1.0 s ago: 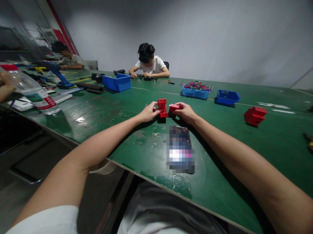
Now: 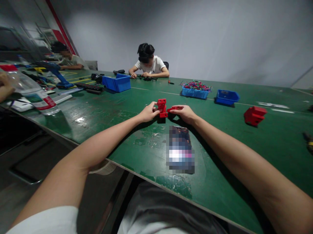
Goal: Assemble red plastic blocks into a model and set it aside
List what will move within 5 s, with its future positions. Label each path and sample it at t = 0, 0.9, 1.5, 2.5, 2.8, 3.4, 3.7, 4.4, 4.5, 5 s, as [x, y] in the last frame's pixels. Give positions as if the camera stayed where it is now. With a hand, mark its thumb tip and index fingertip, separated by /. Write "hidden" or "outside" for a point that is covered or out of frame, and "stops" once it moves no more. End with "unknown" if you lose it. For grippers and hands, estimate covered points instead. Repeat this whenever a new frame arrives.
flat red plastic piece: [175, 109] [173, 108] [171, 108] [169, 109] stops
right hand: [169, 112]/[171, 109] [173, 101]/[173, 104] [171, 100]/[166, 104] [169, 107]/[169, 106] [169, 111]/[170, 107] [167, 112]/[164, 108] [166, 113]/[163, 109] [165, 110]/[163, 111] stops

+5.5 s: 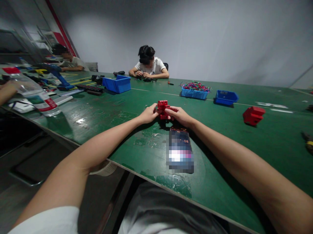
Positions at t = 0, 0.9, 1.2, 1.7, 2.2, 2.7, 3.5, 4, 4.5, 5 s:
right hand: [165, 110]/[162, 113] [166, 106]/[166, 114] [165, 107]/[164, 114] [168, 107]/[165, 113] [169, 107]/[164, 109] [169, 106]/[164, 110] [170, 103]/[164, 111] [167, 106]/[163, 111] [166, 108]/[164, 114] [165, 111]/[162, 112]

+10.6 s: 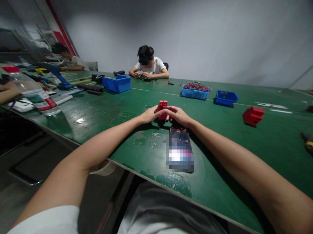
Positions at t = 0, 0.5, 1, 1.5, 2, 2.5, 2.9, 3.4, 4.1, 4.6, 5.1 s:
flat red plastic piece: hidden hidden hidden hidden hidden [156, 111] [155, 107] [157, 108] [165, 109] [169, 110] [170, 111]
left hand: [166, 111]/[165, 110] [167, 117]/[167, 110] [168, 115]/[166, 111] [160, 109]/[160, 106] [159, 115]/[164, 109] [158, 114]/[161, 109] [163, 109]/[159, 106] [163, 108]/[165, 107] [164, 109]/[163, 105] [160, 110]/[161, 105] [159, 111]/[162, 105]
right hand: [164, 111]/[162, 110] [164, 109]/[163, 112] [165, 109]/[165, 114] [166, 107]/[165, 113] [166, 107]/[165, 113] [166, 108]/[165, 114] [165, 109]/[162, 111] [165, 110]/[161, 108] [168, 105]/[164, 111] [170, 110]/[173, 109] [167, 115]/[168, 111]

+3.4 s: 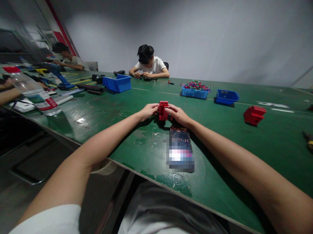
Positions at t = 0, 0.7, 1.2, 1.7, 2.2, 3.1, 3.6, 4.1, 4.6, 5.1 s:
flat red plastic piece: [157, 108] [165, 109] [169, 109] [170, 111] [174, 107] stops
right hand: [165, 110]/[161, 108] [168, 105]/[164, 111] [170, 110]/[173, 109] [167, 115]/[168, 111] [175, 107]/[174, 106] [173, 107]/[174, 103] [170, 110]/[173, 107] [171, 113]/[174, 108] [171, 109]/[173, 107] [170, 115]/[171, 105]

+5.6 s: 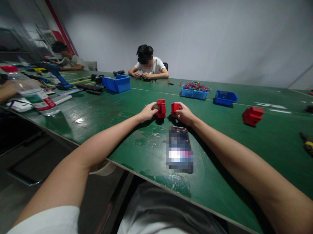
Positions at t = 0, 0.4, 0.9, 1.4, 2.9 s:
flat red plastic piece: [175, 109] [176, 109] [173, 107] [173, 102] [164, 107]
right hand: [174, 114]/[174, 104] [180, 111]/[175, 104] [174, 107]/[175, 102] [169, 104]/[174, 97] [161, 113]/[161, 103]

